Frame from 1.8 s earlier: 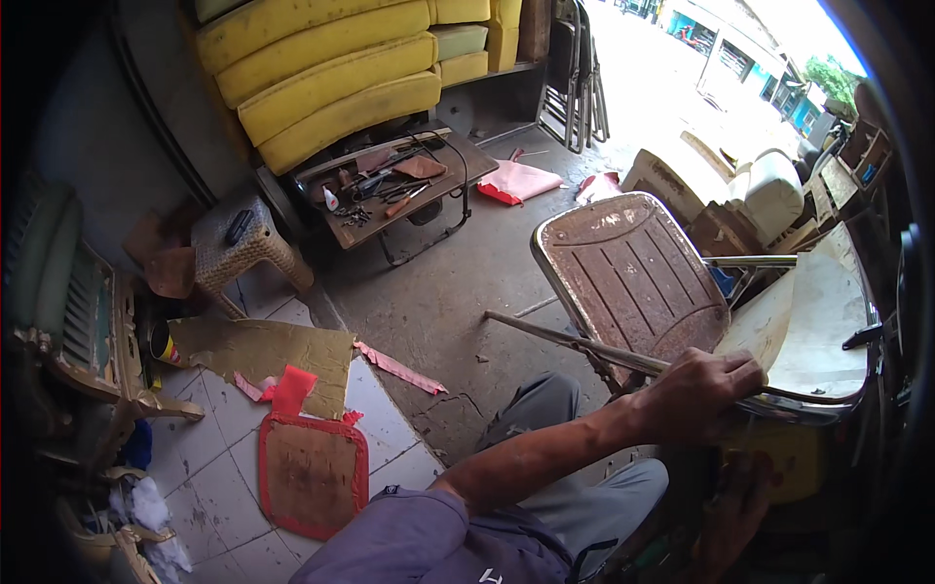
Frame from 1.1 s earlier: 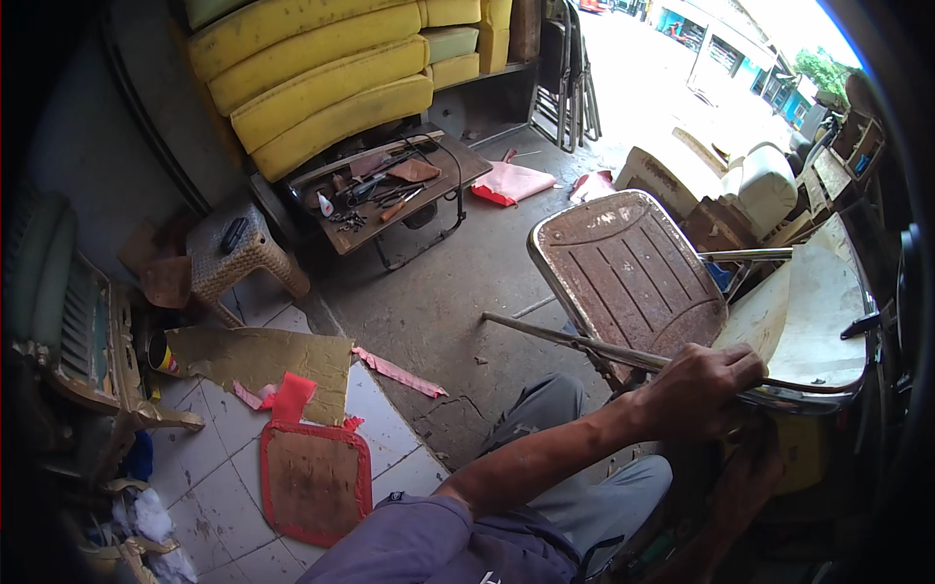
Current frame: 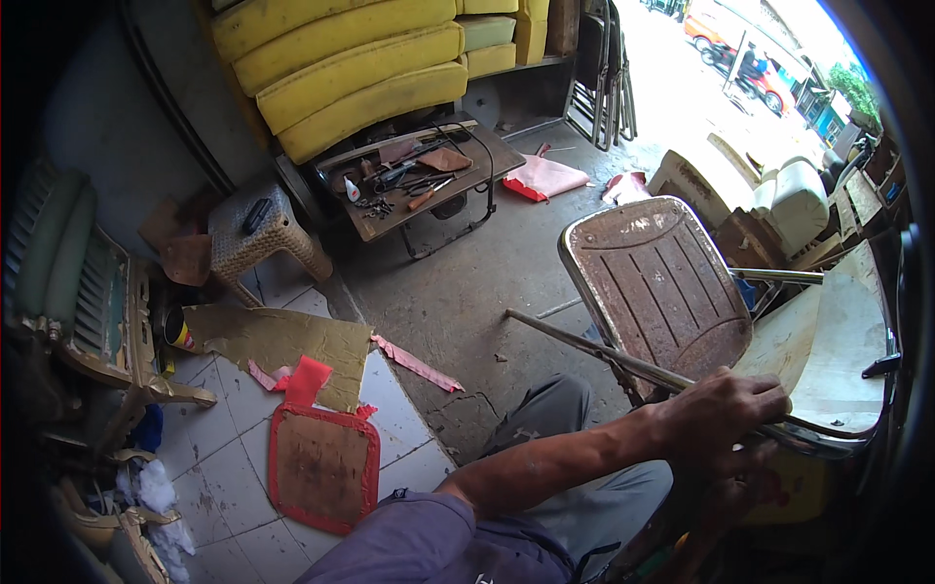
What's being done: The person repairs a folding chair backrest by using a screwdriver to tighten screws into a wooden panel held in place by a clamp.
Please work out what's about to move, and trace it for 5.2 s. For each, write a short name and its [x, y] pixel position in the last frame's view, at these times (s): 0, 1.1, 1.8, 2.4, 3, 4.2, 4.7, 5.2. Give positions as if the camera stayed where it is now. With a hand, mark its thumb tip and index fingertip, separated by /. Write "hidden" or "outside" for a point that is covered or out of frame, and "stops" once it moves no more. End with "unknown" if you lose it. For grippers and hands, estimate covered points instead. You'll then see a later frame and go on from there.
metal folding chair with wooden backrest panel: [709, 318] [673, 319] [689, 328] stops
small dark screw: hidden hidden hidden hidden hidden [458, 343] [520, 388] [527, 396]
left hand: [760, 452]/[774, 414] [789, 427]/[788, 393] [351, 212]/[349, 207] [378, 204]/[380, 198] [362, 211]/[360, 209] [449, 335]/[456, 333] [511, 382]/[520, 381] [520, 392]/[525, 381]
right hand: [735, 463]/[749, 452] [611, 511]/[607, 519] [580, 522]/[571, 530] [492, 491]/[491, 496] [479, 489]/[480, 490] [526, 498]/[532, 484] [557, 474]/[566, 452] [554, 481]/[565, 458]

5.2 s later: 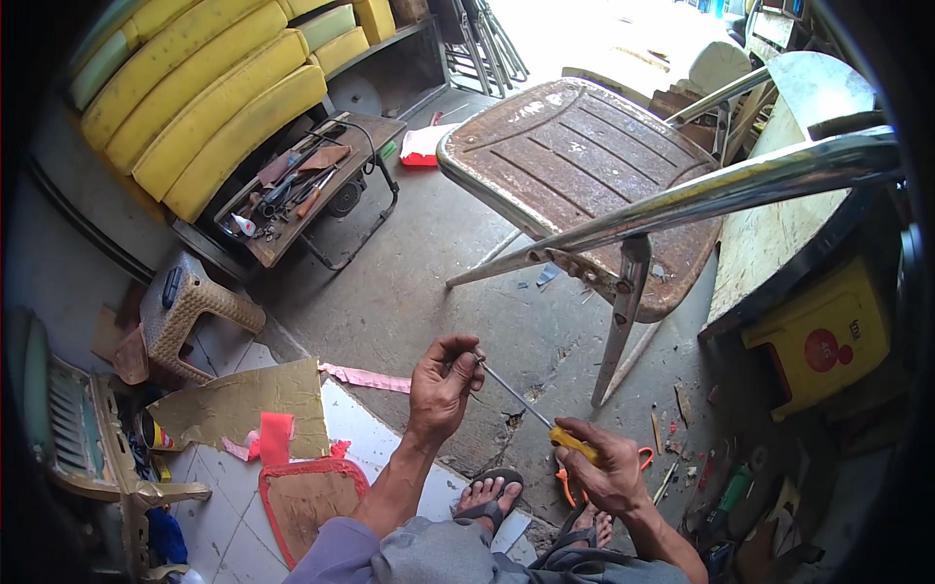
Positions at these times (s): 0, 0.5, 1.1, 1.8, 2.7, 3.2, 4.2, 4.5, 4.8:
metal folding chair with wooden backrest panel: [643, 197] [643, 197] [643, 197] [697, 169] [672, 186] [666, 222] [695, 162] stops
yellow-handled screwdriver: [558, 432] [569, 433] [834, 428] [864, 419] [796, 451] [658, 502] hidden hidden hidden
orange-handled pliers: [567, 482] [567, 482] [567, 482] [567, 482] [567, 482] [567, 482] [702, 246] [703, 220] [691, 222]
small dark screw: [478, 359] [495, 338] [741, 190] [794, 165] [731, 279] hidden hidden hidden hidden
left hand: [468, 357]/[471, 343] [463, 356]/[473, 346] [485, 226]/[482, 210] [760, 90]/[765, 58] [504, 60]/[556, 71] [582, 26]/outside [751, 142]/[731, 136] [761, 147]/[735, 143] [756, 146]/[730, 147]
right hand: [562, 454]/[564, 419] [567, 453]/[567, 421] [734, 435]/[759, 385] [779, 415]/[794, 362] [716, 464]/[740, 422] [635, 508]/[647, 495] [664, 316]/[674, 227] [663, 287]/[682, 197] [654, 275]/[673, 201]

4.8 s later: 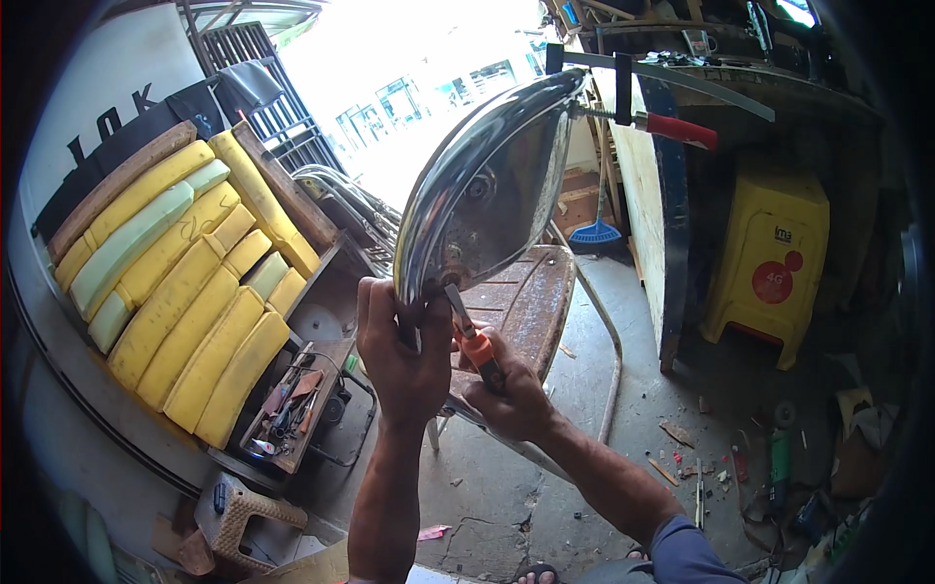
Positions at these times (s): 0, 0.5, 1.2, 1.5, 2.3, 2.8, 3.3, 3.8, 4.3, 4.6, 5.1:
metal folding chair with wooden backrest panel: [489, 285] [488, 289] [482, 278] [484, 283] [485, 307] [485, 307] [485, 307] [471, 301] [480, 298] [490, 299] [508, 301]
yellow-handled screwdriver: hidden [692, 540] [692, 540] [692, 540] [692, 540] [689, 529] [670, 521] [572, 449] [564, 407] [547, 418] [559, 414]
orange-handled pliers: [475, 345] [467, 358] [460, 348] [466, 351] [573, 524] [591, 570] stops
small dark screw: hidden hidden hidden hidden hidden hidden hidden [452, 336] [457, 281] hidden hidden
left hand: [435, 296]/[419, 312] [431, 313]/[412, 318] [430, 302]/[413, 317] [430, 303]/[411, 304] [370, 317]/[367, 285] [318, 370]/[331, 356] [331, 374]/[342, 362] [370, 284]/[372, 266] [397, 260]/[413, 231] [404, 262]/[423, 245] [424, 255]/[454, 247]
right hand: [471, 390]/[456, 341] [458, 384]/[454, 356] [456, 394]/[442, 341] [458, 390]/[443, 348] [579, 540]/[566, 518] [682, 545]/[687, 535] [667, 545]/[673, 535] [602, 491]/[599, 444] [591, 455]/[592, 404] [575, 473]/[583, 416] [579, 465]/[585, 415]

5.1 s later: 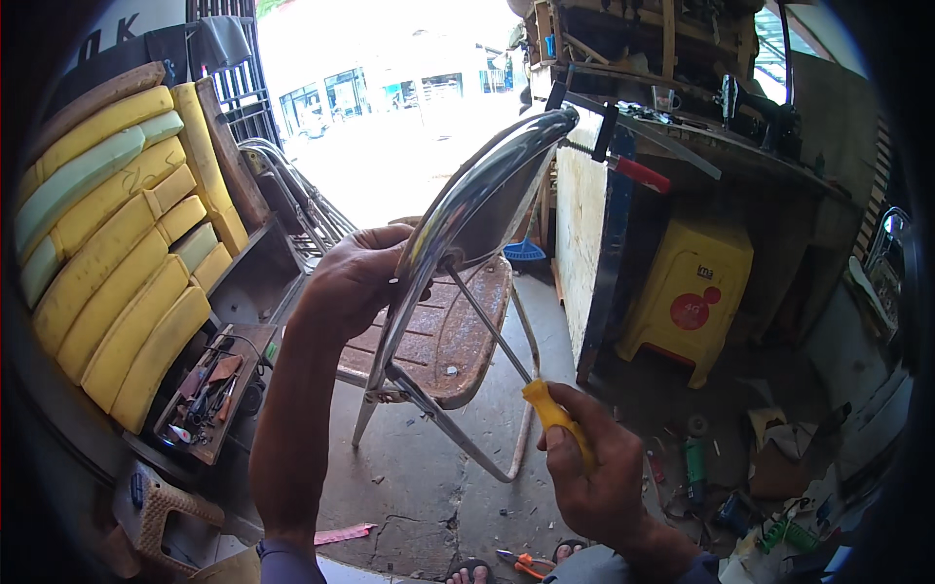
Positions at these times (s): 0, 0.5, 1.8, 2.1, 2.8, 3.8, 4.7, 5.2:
metal folding chair with wooden backrest panel: [453, 299] [456, 294] [470, 301] [467, 304] [470, 307] [470, 305] [475, 310] [471, 303]
yellow-handled screwdriver: [535, 390] [538, 387] [623, 441] [643, 461] [625, 453] [624, 445] [606, 449] [598, 430]
left hand: [416, 239]/[437, 237] [384, 224]/[430, 253] [435, 290]/[449, 288] [436, 294]/[448, 289] [434, 300]/[452, 294] [447, 282]/[464, 276] [478, 331]/[462, 270] [474, 329]/[461, 267]
right hand: [552, 436]/[552, 394] [550, 432]/[559, 384] [595, 449]/[613, 419] [616, 449]/[611, 445] [596, 446]/[604, 443] [589, 450]/[606, 426] [571, 466]/[598, 439] [575, 457]/[604, 425]

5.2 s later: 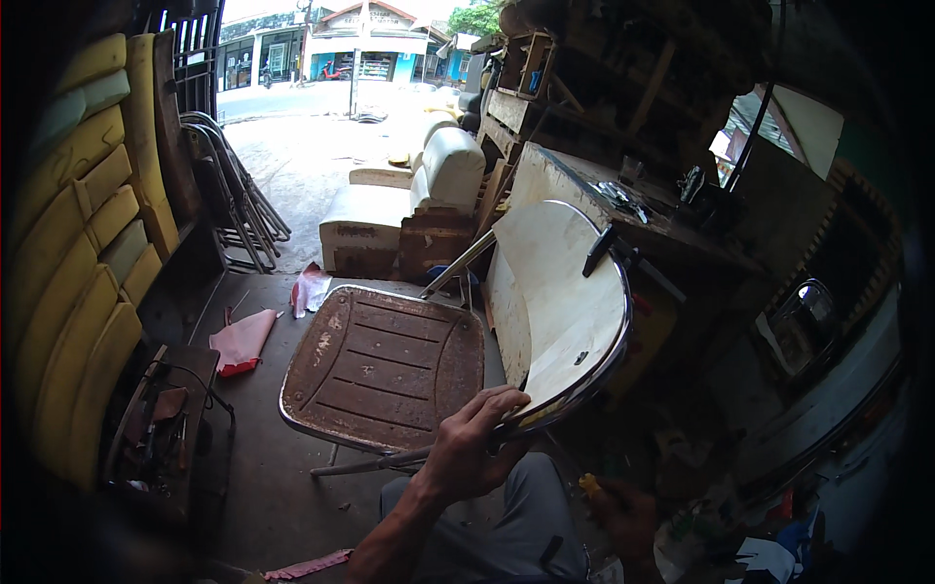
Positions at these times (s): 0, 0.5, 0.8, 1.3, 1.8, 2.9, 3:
metal folding chair with wooden backrest panel: [456, 365] [457, 372] [459, 375] [477, 375] [491, 363] [321, 346] [321, 351]
yellow-handled screwdriver: [589, 483] [586, 485] [580, 484] [590, 485] [575, 478] [548, 494] [545, 496]
left hand: [532, 440]/[527, 397] [530, 438]/[526, 396] [529, 436]/[527, 396] [533, 437]/[532, 398] [506, 438]/[504, 398] [193, 439]/[171, 420] [190, 435]/[171, 419]
right hand: [583, 505]/[595, 482] [589, 498]/[594, 481] [588, 495]/[584, 486] [592, 497]/[592, 485] [578, 491]/[575, 469] [543, 500]/[548, 493] [545, 503]/[551, 495]

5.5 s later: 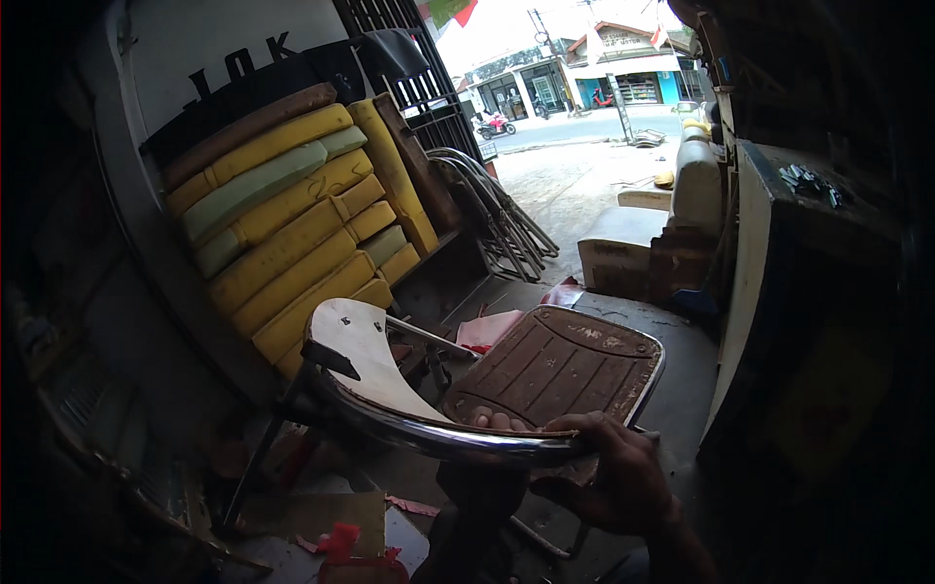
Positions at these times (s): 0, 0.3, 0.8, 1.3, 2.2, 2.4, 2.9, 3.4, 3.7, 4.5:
metal folding chair with wooden backrest panel: [482, 394] [461, 440] [457, 441] [464, 442] [450, 432] [453, 429] [456, 438] [459, 436] [449, 434] [490, 398]
left hand: [474, 456]/[495, 423] [369, 439]/[394, 430] [355, 447]/[377, 442] [250, 451]/[283, 422] [305, 446]/[315, 425] [305, 443]/[315, 427] [297, 450]/[324, 445] [290, 444]/[326, 443] [230, 441]/[239, 401] [494, 473]/[527, 452]
right hand: [543, 486]/[557, 423] [452, 544]/[421, 501] [446, 565]/[401, 539] [456, 560]/[426, 524] [443, 523]/[437, 527] [439, 523]/[436, 528] [445, 522]/[441, 520] [438, 527]/[435, 501] [463, 530]/[453, 500] [580, 521]/[587, 483]

